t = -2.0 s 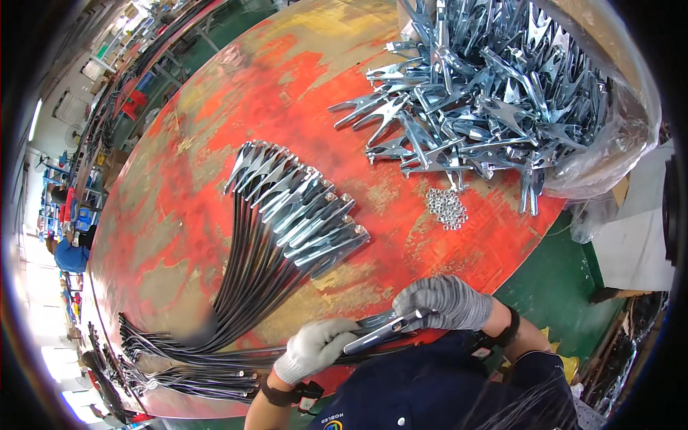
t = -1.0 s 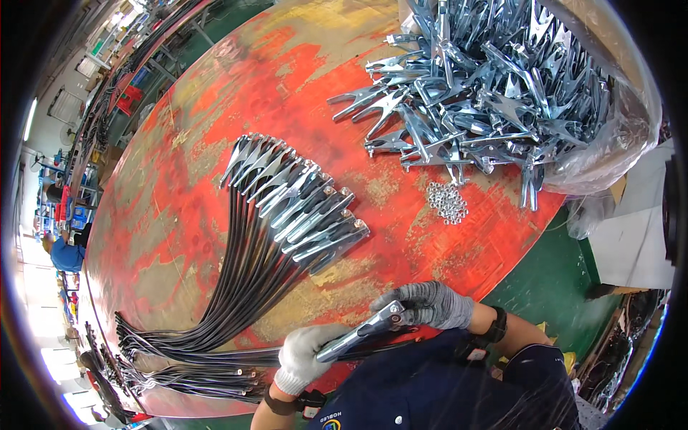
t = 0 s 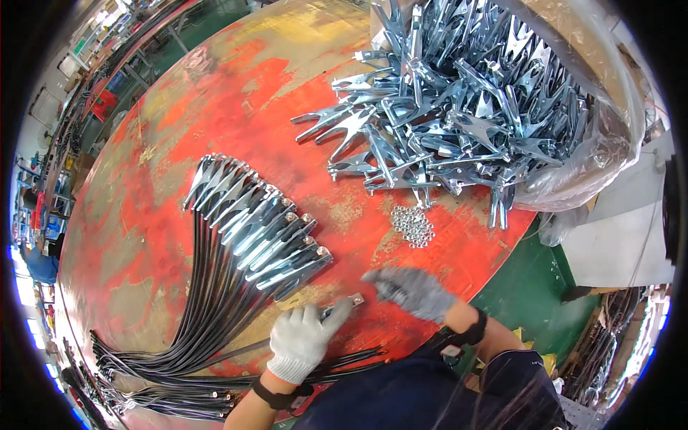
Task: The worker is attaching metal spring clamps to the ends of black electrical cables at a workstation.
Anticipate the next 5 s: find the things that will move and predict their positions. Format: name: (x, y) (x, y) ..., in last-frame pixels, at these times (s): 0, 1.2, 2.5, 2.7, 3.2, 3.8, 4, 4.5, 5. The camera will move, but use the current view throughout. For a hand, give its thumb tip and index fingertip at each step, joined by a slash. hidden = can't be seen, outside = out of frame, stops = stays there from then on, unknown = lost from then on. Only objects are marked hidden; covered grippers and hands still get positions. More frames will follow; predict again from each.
metal spring clamp: (333, 310) (334, 312) (301, 268) (302, 251) (303, 264) (304, 280) stops
metal spring clamp: hidden hidden hidden (502, 190) (514, 184) (485, 193) (470, 202) (458, 215) (427, 252)
black electrical cable: (231, 355) (223, 357) (235, 339) (234, 328) (229, 337) (224, 346) stops
black electrical cable: hidden hidden hidden hidden hidden hidden hidden (174, 387) (224, 366)
left hand: (324, 320)/(344, 300) (333, 321)/(350, 304) (304, 283)/(310, 266) (305, 271)/(308, 246) (295, 359)/(292, 339) (221, 376)/(217, 365) (179, 389)/(173, 381) (169, 382)/(164, 378) (336, 357)/(340, 346)
right hand: (381, 286)/(370, 273) (363, 312)/(366, 296) (449, 257)/(450, 242) (503, 194)/(512, 174) (509, 185)/(516, 162) (499, 211)/(501, 195) (488, 217)/(489, 200) (480, 228)/(483, 210) (461, 262)/(451, 228)

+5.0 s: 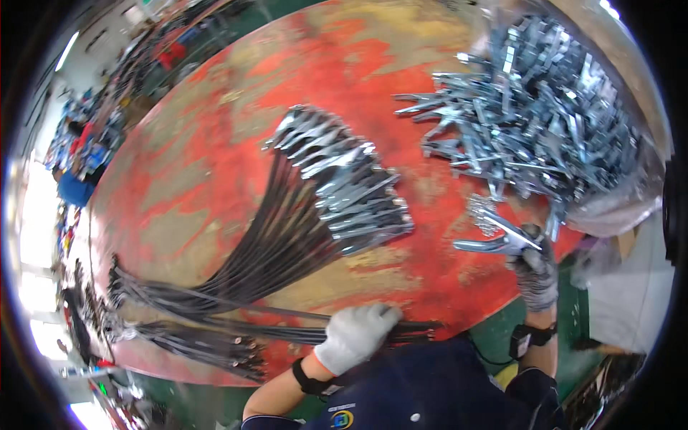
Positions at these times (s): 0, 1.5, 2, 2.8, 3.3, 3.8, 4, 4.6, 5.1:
metal spring clamp: (500, 239) (463, 304) (417, 317) (407, 323) (394, 320) (391, 315) (388, 317) (403, 280) (408, 280)
black electrical cable: (269, 311) (275, 309) (273, 311) (274, 303) (272, 303) (273, 305) (271, 307) (284, 297) (289, 295)
left hand: (387, 326)/(394, 315) (376, 312)/(376, 303) (373, 322)/(378, 314) (376, 327)/(378, 317) (370, 330)/(376, 317) (370, 327)/(375, 315) (368, 332)/(381, 315) (390, 295)/(398, 266) (392, 291)/(415, 278)
right hand: (527, 252)/(522, 224) (484, 311)/(488, 289) (461, 312)/(452, 299) (427, 321)/(418, 310) (427, 317)/(410, 299) (428, 299)/(411, 290) (429, 296)/(411, 292) (435, 269)/(418, 265) (495, 246)/(495, 239)

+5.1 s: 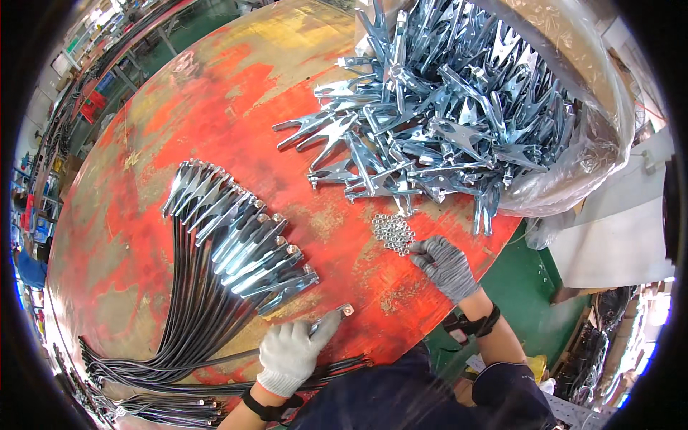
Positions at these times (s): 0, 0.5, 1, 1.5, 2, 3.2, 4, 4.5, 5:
metal spring clamp: (289, 293) (289, 293) (289, 293) (289, 293) (289, 293) (288, 293) (280, 280) (274, 271) (274, 271)
metal spring clamp: (325, 320) (324, 321) (321, 323) (319, 324) (319, 323) (329, 317) (286, 268) (290, 274) (290, 274)
black electrical cable: (215, 361) (217, 360) (213, 361) (214, 361) (212, 360) (213, 356) (199, 364) (207, 353) (207, 353)
small metal nut: hidden (410, 257) (349, 308) (348, 308) (347, 311) (354, 306) hidden hidden hidden
left hand: (313, 334)/(331, 317) (315, 334)/(336, 314) (316, 333)/(335, 313) (316, 336)/(334, 314) (316, 334)/(337, 312) (321, 328)/(339, 309) (290, 279)/(288, 253) (251, 368)/(241, 354) (188, 389)/(185, 382)
right hand: (414, 259)/(413, 251) (412, 266)/(413, 256) (356, 316)/(355, 306) (358, 313)/(353, 307) (351, 317)/(355, 304) (321, 285)/(324, 261) (437, 145)/(437, 122) unknown

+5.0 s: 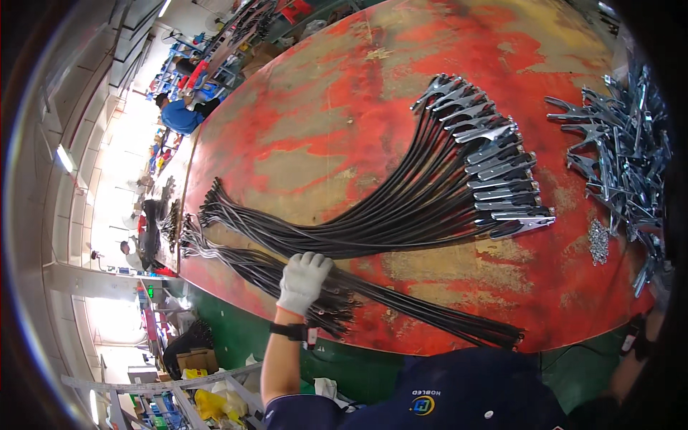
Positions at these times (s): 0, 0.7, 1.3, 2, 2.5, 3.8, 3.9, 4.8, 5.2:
metal spring clamp: hidden (604, 298) (531, 315) (521, 302) (516, 300) (518, 301) (521, 304) (518, 259) (516, 277)
black electrical cable: (317, 270) (396, 270) (389, 274) (391, 273) (384, 271) (414, 282) (419, 281) (406, 280) (408, 281)
left hand: (323, 271)/(326, 264) (489, 299)/(493, 286) (477, 305)/(484, 297) (469, 305)/(480, 299) (475, 300)/(487, 294) (535, 323)/(552, 296) (536, 331)/(555, 301) (540, 275)/(546, 259) (539, 305)/(544, 270)

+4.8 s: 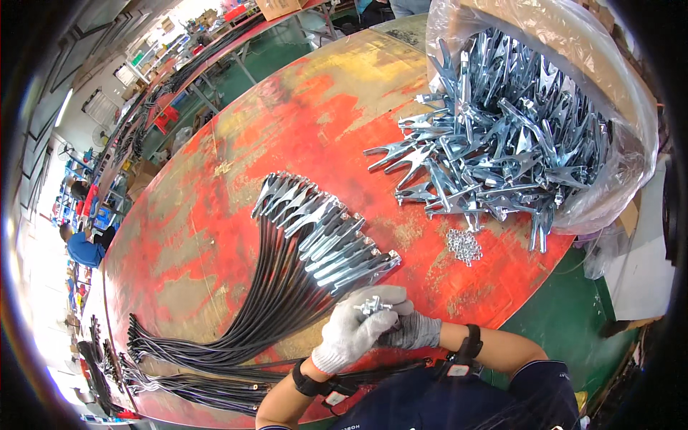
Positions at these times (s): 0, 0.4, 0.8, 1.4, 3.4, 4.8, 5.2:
metal spring clamp: (373, 309) (376, 324) (383, 336) (394, 339) (432, 315) (392, 358) (382, 354)
left hand: (393, 314)/(397, 297) (397, 340)/(397, 307) (403, 360)/(412, 323) (406, 358)/(417, 328) (361, 354)/(366, 344) (371, 362)/(379, 347) (371, 360)/(378, 348)
right hand: (370, 343)/(354, 312) (372, 359)/(355, 326) (379, 363)/(356, 342) (382, 360)/(360, 334) (455, 321)/(453, 282) (415, 349)/(409, 340) (403, 353)/(391, 338)

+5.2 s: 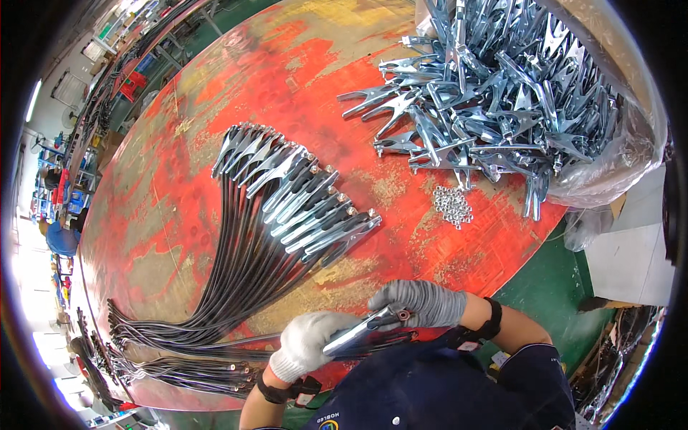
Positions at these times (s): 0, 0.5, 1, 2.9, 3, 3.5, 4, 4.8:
metal spring clamp: (362, 330) (362, 320) (364, 321) (371, 283) stops
black electrical cable: (247, 340) (245, 343) (246, 344) (259, 327) stops
left hand: (351, 337)/(358, 323) (342, 335)/(350, 319) (341, 338)/(353, 318) (362, 291)/(384, 270) stops
right hand: (386, 329)/(372, 312) (400, 308)/(379, 291) (397, 294)/(378, 294) (406, 274)/(407, 265) (406, 276)/(406, 266) (403, 274)/(401, 264) (404, 277)/(401, 269) (399, 277)/(397, 261)

